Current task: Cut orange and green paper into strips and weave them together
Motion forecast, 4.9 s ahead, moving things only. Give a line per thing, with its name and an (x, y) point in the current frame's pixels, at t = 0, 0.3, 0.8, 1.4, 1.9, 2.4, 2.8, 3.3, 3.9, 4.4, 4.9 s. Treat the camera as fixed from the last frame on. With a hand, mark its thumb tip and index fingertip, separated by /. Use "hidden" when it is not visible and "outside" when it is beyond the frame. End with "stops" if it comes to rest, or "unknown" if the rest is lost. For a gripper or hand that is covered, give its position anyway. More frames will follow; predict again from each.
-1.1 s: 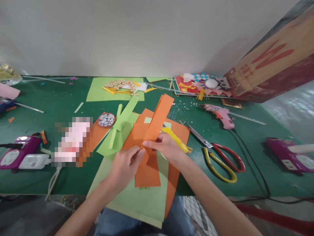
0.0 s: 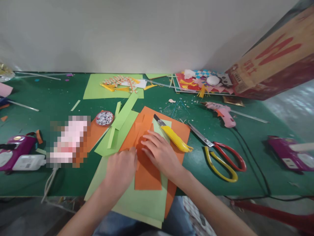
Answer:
folded orange paper strip: (143, 136) (143, 137) (143, 137) (144, 138) (144, 137) (144, 137) (144, 137) (146, 131) (160, 139) (153, 154) (148, 152)
left hand: (130, 153)/(131, 160) (131, 153)/(131, 161) (130, 153)/(130, 161) (128, 154)/(130, 160) (131, 152)/(130, 160) (131, 152)/(130, 161) (131, 152)/(130, 161) (135, 150)/(131, 164) (148, 170)/(144, 182) (134, 185)/(124, 199) (126, 181)/(118, 192)
right hand: (145, 147)/(140, 144) (143, 153)/(139, 144) (139, 158)/(140, 142) (148, 155)/(142, 144) (155, 146)/(146, 137) (156, 133)/(151, 122) (158, 131)/(152, 120) (161, 133)/(155, 121) (145, 166)/(149, 170) (162, 149)/(164, 152) (173, 136)/(179, 141)

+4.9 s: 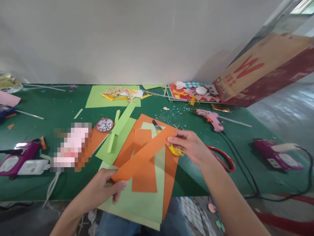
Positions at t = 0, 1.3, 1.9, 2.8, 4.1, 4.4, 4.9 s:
folded orange paper strip: (145, 153) (176, 128) (173, 129) (158, 138) (152, 141) stops
wide orange paper rectangle: (144, 161) (142, 155) (142, 152) (122, 151) (125, 153) stops
left hand: (126, 181)/(118, 191) (149, 148)/(143, 127) (144, 145)/(144, 129) (125, 126)/(132, 120) (145, 149)/(146, 148) (145, 149)/(145, 147) (146, 150)/(144, 152)
right hand: (167, 139)/(173, 143) (176, 106)/(179, 110) (172, 107)/(174, 111) (158, 116)/(160, 115) (152, 120)/(154, 119) stops

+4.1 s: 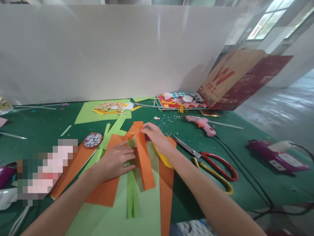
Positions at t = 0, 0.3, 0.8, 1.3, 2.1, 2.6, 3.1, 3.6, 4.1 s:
folded orange paper strip: (143, 154) (143, 155) (143, 154) (142, 157) (142, 162) (145, 166) (139, 160) (138, 163) (139, 163)
narrow green paper strips: (132, 179) (132, 179) (132, 179) (127, 179) stops
left hand: (136, 164)/(137, 162) (136, 164)/(137, 162) (137, 165)/(136, 167) (135, 163)/(132, 166) (135, 157)/(133, 160) (139, 159)/(138, 157) (143, 164)/(141, 153) (143, 167)/(139, 154) (145, 175)/(141, 152)
right hand: (142, 131)/(143, 130) (142, 131)/(144, 130) (142, 131)/(144, 130) (141, 133)/(142, 130) (138, 140)/(135, 131) (138, 142)/(135, 132) (140, 138)/(137, 127) (144, 132)/(140, 121) (150, 168)/(148, 168)

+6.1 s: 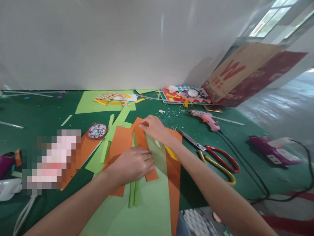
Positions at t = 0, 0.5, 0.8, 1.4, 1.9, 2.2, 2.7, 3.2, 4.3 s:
folded orange paper strip: (144, 146) (148, 145) (149, 144) (147, 132) (147, 130) (147, 130) (148, 128) (144, 121) (145, 118)
left hand: (156, 166)/(150, 164) (150, 149)/(151, 150) (147, 139)/(140, 144) (146, 139)/(132, 146) (147, 139)/(132, 146) (146, 138)/(132, 145) (146, 140)/(132, 146) (143, 136)/(130, 144) (144, 137)/(130, 145)
right hand: (141, 125)/(141, 127) (144, 125)/(152, 128) (147, 123)/(157, 126) (144, 129)/(152, 133) (144, 127)/(153, 132) (143, 128)/(150, 132) (141, 130)/(146, 133) (142, 131)/(150, 135) (140, 131)/(145, 133)

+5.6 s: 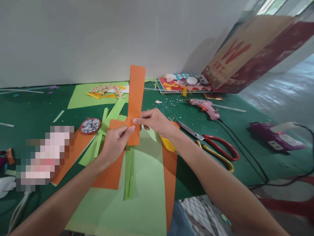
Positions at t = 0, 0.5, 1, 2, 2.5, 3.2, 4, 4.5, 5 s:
folded orange paper strip: (135, 106) (131, 106) (130, 106) (127, 104) (127, 104) (127, 104) (127, 104) (134, 106) (139, 112)
left hand: (134, 127)/(119, 137) (131, 126)/(118, 136) (130, 125)/(117, 135) (128, 123)/(118, 135) (128, 123)/(116, 135) (127, 123)/(115, 134) (128, 123)/(114, 134) (131, 127)/(118, 137) (134, 129)/(120, 138)
right hand: (131, 121)/(142, 127) (129, 120)/(143, 128) (128, 119)/(141, 129) (125, 124)/(139, 133) (125, 128)/(140, 136) (126, 137)/(141, 141) (132, 143)/(140, 144) (135, 133)/(140, 134) (140, 122)/(145, 123)

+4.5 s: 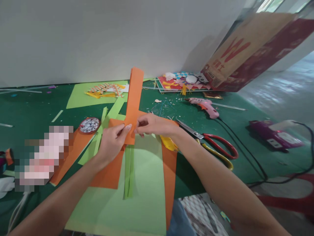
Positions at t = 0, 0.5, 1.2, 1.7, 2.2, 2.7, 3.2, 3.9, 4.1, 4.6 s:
folded orange paper strip: (133, 106) (138, 111) (146, 124) (144, 120) (146, 124) (140, 124) (136, 125) (137, 128) stops
yellow utility knife: (165, 139) (165, 139) (165, 139) (165, 139) (165, 139) (165, 139) (165, 139) (159, 126) (164, 131) (171, 165)
left hand: (130, 126)/(117, 136) (134, 128)/(119, 137) (141, 137)/(129, 146) (139, 134)/(124, 140) (140, 135)/(124, 141) (139, 136)/(124, 144) (143, 146)/(141, 143) (137, 142)/(144, 142) stops
right hand: (134, 132)/(139, 133) (140, 121)/(144, 122) (164, 101)/(168, 102) (153, 104)/(157, 108) (168, 89)/(171, 93) (141, 118)/(149, 123) (139, 120)/(142, 126) (160, 131)/(156, 122) (166, 136)/(160, 127) (180, 171)/(164, 162)

